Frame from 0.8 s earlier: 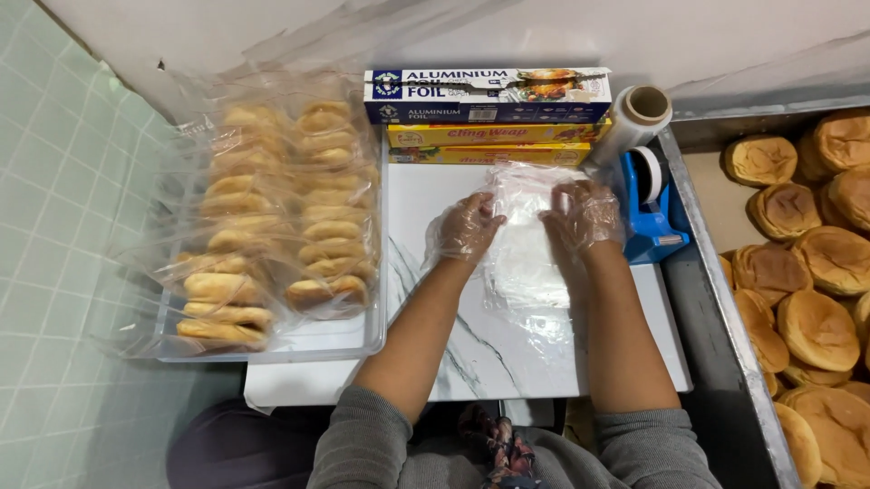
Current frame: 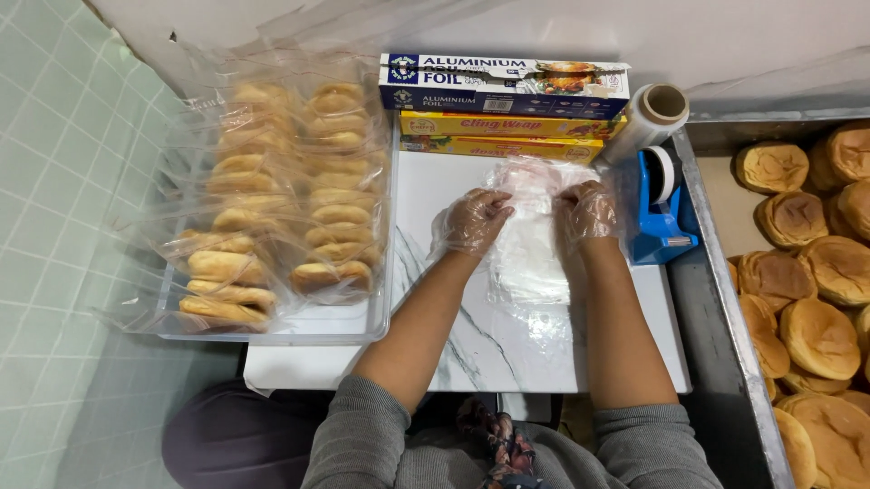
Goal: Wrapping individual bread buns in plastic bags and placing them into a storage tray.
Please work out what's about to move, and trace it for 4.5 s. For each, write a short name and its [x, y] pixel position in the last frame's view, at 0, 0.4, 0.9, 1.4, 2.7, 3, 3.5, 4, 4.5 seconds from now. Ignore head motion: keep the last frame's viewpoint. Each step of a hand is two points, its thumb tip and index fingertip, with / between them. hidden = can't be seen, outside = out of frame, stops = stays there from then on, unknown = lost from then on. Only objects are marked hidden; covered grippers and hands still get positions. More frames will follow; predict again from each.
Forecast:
clear plastic bag: [531, 239] [534, 249] [540, 242] [542, 243] [542, 256] [540, 261] [524, 248] [489, 249] [554, 223]
left hand: [511, 214]/[510, 198] [524, 208]/[515, 192] [515, 199]/[512, 193] [513, 196]/[510, 202] [532, 214]/[527, 200] [534, 220]/[527, 211] [493, 188]/[520, 191] [509, 193]/[516, 201] [514, 189]/[525, 202]
right hand: [564, 203]/[561, 194] [551, 197]/[561, 193] [574, 189]/[594, 155] [569, 192]/[573, 180] [549, 227]/[549, 192] [542, 231]/[544, 214] [549, 202]/[552, 199] [550, 201]/[511, 215] [571, 192]/[539, 189]

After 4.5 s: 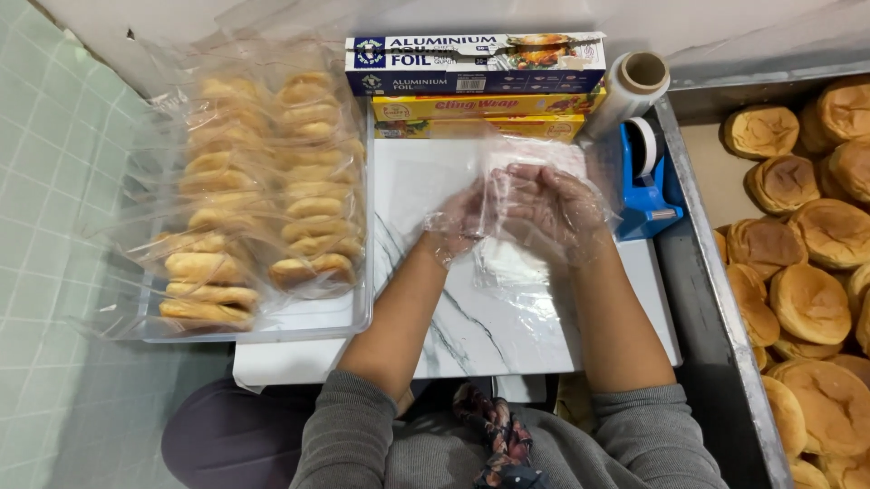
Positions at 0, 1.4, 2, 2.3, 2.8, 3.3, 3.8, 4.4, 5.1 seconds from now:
clear plastic bag: [533, 204] [522, 163] [522, 161] [539, 168] [510, 177] [509, 185] [509, 184] [506, 187] [503, 191]
left hand: [491, 171]/[502, 184] [461, 165]/[481, 159] [491, 181]/[496, 186] [515, 204]/[518, 213] [466, 172]/[479, 142] [438, 178]/[489, 142] [451, 177]/[504, 155] [433, 168]/[455, 124] [434, 167]/[470, 138]
right hand: [550, 171]/[518, 169] [510, 215]/[488, 169] [498, 204]/[491, 157] [515, 179]/[523, 138] [471, 202]/[477, 160] [476, 205]/[489, 156] [466, 207]/[460, 174] [463, 213]/[454, 172] [463, 217]/[449, 177]

